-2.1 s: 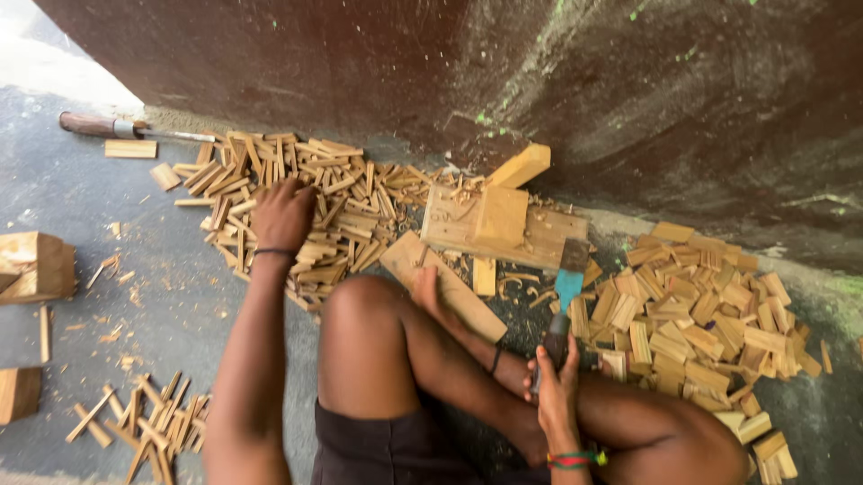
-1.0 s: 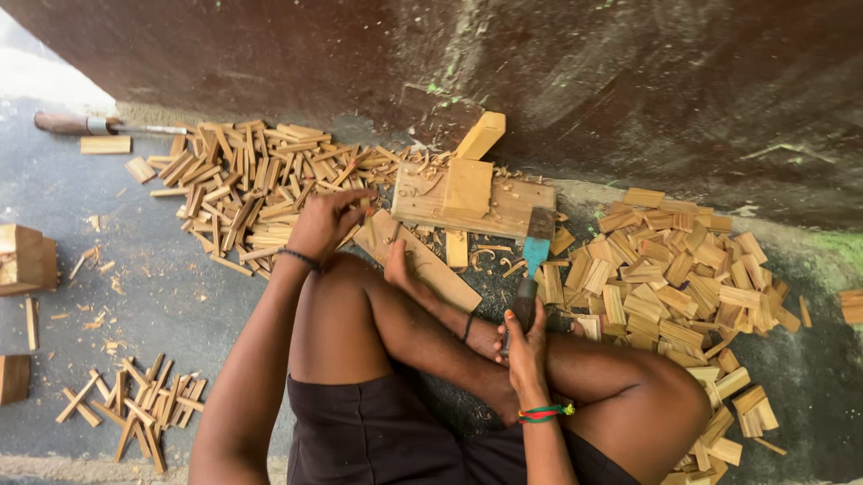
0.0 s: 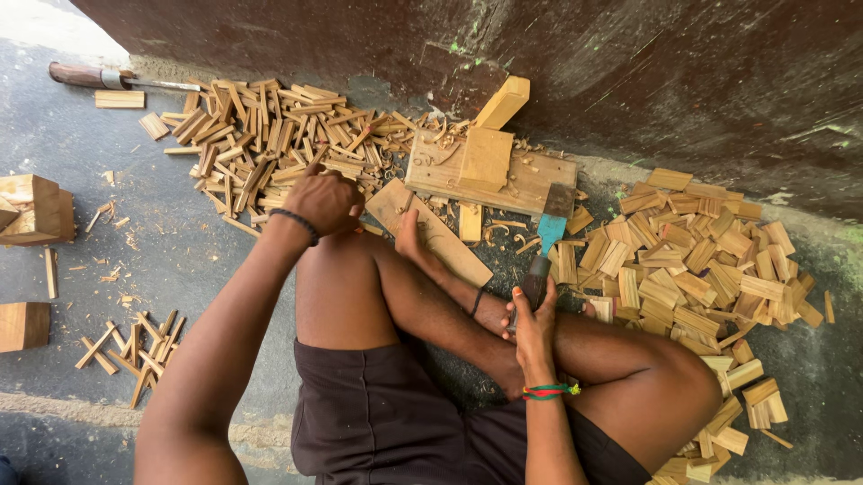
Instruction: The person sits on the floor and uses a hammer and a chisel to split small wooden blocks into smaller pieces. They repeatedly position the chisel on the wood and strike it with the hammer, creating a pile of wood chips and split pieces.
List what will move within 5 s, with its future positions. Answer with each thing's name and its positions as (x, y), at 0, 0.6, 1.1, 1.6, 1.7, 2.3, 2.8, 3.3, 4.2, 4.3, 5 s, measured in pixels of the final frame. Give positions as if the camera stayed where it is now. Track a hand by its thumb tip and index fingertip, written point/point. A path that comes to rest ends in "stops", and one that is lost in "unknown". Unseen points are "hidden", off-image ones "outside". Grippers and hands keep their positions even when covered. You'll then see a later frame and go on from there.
wide chisel with teal blade and dark handle: (542, 256) (542, 253) (544, 250) (539, 250) (540, 251) (541, 251) (541, 254) (543, 254) (509, 257) (509, 259) (504, 253)
small thin wooden stick: (368, 228) (412, 204) (486, 154) (486, 146) (489, 144) stops
left hand: (359, 230)/(353, 217) (405, 189)/(412, 194) (490, 144)/(495, 150) (472, 173)/(486, 123) (470, 184)/(479, 124) (477, 188)/(473, 134) (484, 169)/(476, 125) (488, 176)/(484, 124) (542, 247)/(527, 242) (544, 244)/(527, 239) (548, 233)/(523, 234)
right hand: (514, 289)/(546, 273) (512, 288)/(545, 270) (514, 286)/(547, 272) (510, 286)/(544, 273) (512, 287)/(544, 273) (512, 287)/(545, 273) (512, 291)/(545, 275) (514, 291)/(545, 275) (518, 301)/(521, 279) stops

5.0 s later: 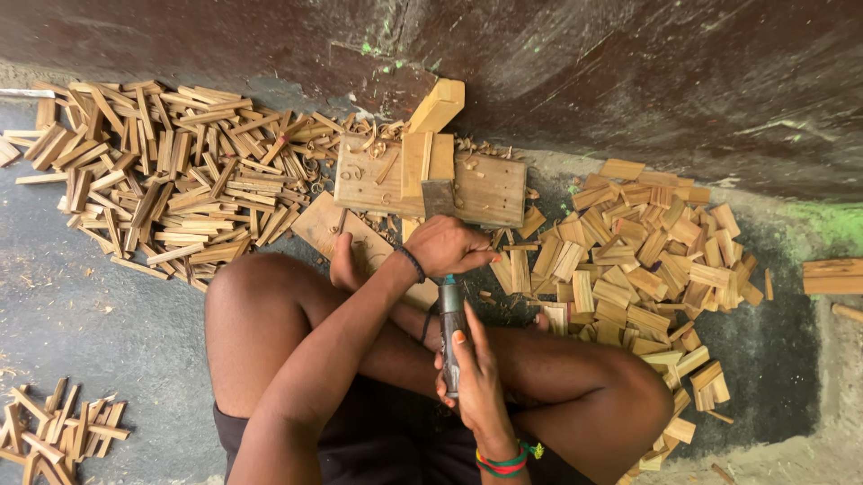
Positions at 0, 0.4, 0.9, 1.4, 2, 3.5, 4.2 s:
wide chisel with teal blade and dark handle: (448, 282) (440, 282) (435, 267) (439, 222) (476, 273) (455, 279) (445, 276)
left hand: (494, 258)/(467, 258) (489, 264)/(461, 255) (481, 247)/(454, 242) (490, 205)/(475, 200) (518, 260)/(503, 252) (498, 248)/(482, 245) (492, 243)/(463, 243)
right hand: (458, 333)/(463, 304) (441, 332)/(451, 302) (431, 318)/(447, 288) (436, 269)/(452, 242) (485, 322)/(480, 293) (464, 332)/(470, 301) (448, 325)/(457, 297)

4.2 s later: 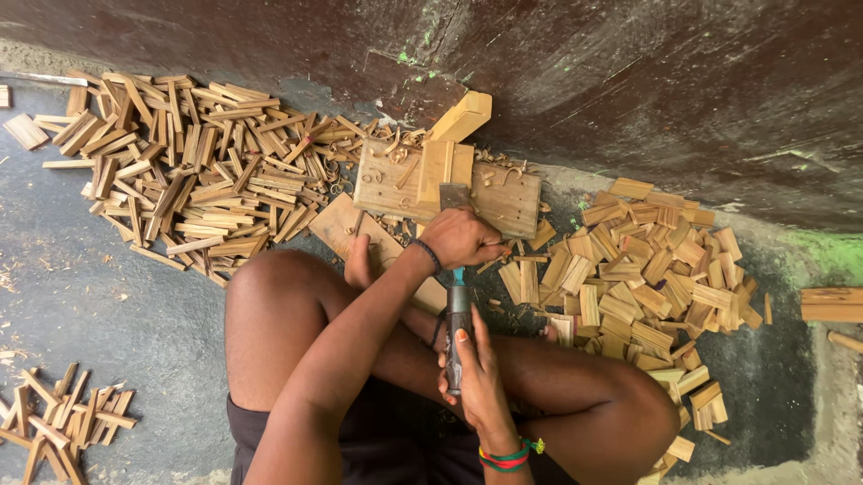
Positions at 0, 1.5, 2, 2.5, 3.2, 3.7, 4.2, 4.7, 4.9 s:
wide chisel with teal blade and dark handle: (458, 282) (497, 252) (499, 281) (496, 283) (495, 283) (499, 286) (484, 286) (465, 287) (463, 283)
left hand: (507, 251)/(478, 250) (467, 208)/(463, 193) (445, 192)/(443, 170) (444, 189)/(434, 165) (442, 187)/(445, 168) (442, 190)/(445, 152) (518, 268)/(512, 242) (515, 266)/(489, 262) (510, 259)/(486, 256)
right hand: (461, 331)/(469, 304) (492, 297)/(499, 273) (483, 325)/(501, 299) (480, 331)/(493, 305) (474, 330)/(497, 304) (483, 334)/(513, 307) (488, 340)/(501, 309) (475, 341)/(484, 309) (472, 339)/(482, 307)

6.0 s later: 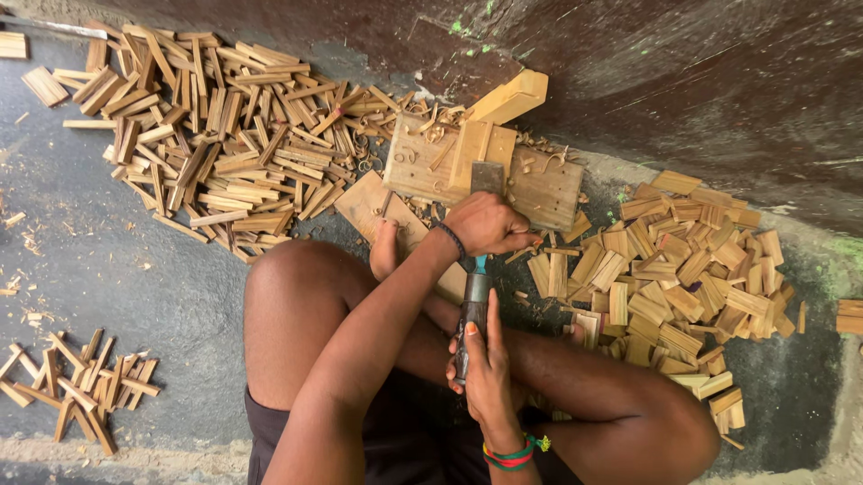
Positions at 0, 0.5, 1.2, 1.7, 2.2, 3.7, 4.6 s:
wide chisel with teal blade and dark handle: (480, 269) (484, 225) (529, 248) (524, 274) (523, 272) (502, 284) (489, 278)
left hand: (536, 241)/(502, 239) (543, 200)/(519, 197) (490, 195)/(474, 191) (485, 186)/(480, 151) (482, 178)/(476, 144) (552, 273)/(523, 263) (534, 258)/(504, 250)
right hand: (470, 327)/(492, 291) (474, 276)/(500, 246) (520, 295)/(529, 268) (512, 316)/(530, 292) (513, 316)/(531, 292) (506, 346)/(515, 309) (488, 338)/(505, 301)

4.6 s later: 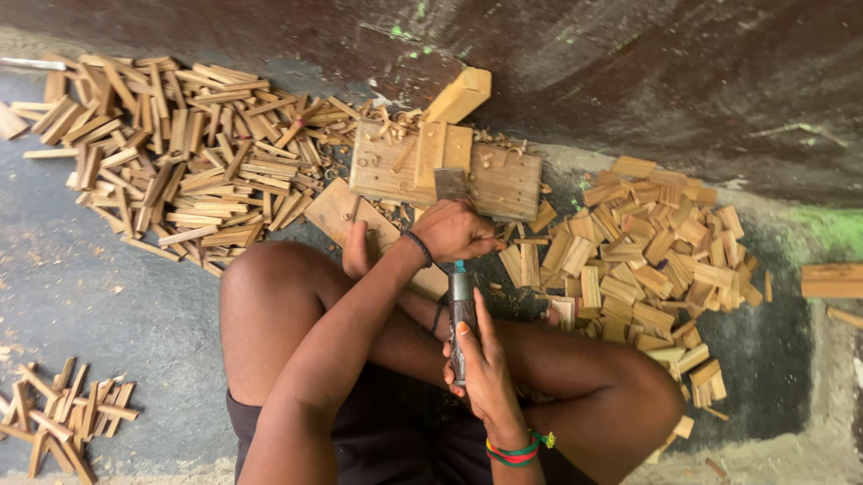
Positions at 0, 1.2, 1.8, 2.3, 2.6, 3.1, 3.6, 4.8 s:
wide chisel with teal blade and dark handle: (458, 271) (444, 227) (513, 272) (511, 271) (501, 273) (458, 272) (456, 272) (442, 223)
left hand: (499, 248)/(471, 242) (480, 214)/(463, 206) (439, 187)/(436, 157) (437, 178)/(425, 156) (472, 187)/(453, 150) (509, 249)/(485, 246) (506, 243)/(475, 245) (499, 208)/(480, 211)
right hand: (461, 329)/(476, 293) (456, 269)/(457, 240) (500, 312)/(517, 288) (498, 313)/(518, 288) (492, 325)/(514, 292) (465, 329)/(475, 295) (457, 327)/(470, 293) (432, 275)/(452, 250)

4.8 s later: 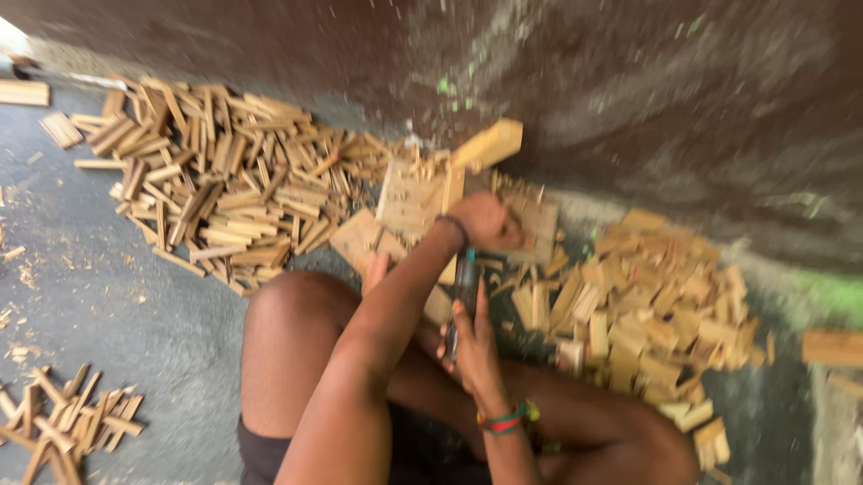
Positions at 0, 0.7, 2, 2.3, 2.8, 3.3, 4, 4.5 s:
wide chisel with teal blade and dark handle: (469, 256) (535, 269) (521, 305) (518, 304) (520, 307) (528, 310) (526, 310) (495, 293)
left hand: (526, 245)/(506, 246) (492, 246)/(478, 239) (478, 215)/(459, 190) (481, 221)/(468, 184) (475, 223)/(462, 185) (486, 229)/(474, 189) (478, 228)/(465, 186) (544, 284)/(543, 228)
right hand: (458, 307)/(477, 282) (529, 306)/(518, 297) (511, 347)/(523, 325) (507, 344)/(519, 325) (510, 347)/(522, 325) (520, 350)/(530, 328) (519, 352)/(528, 329) (491, 347)/(502, 317)

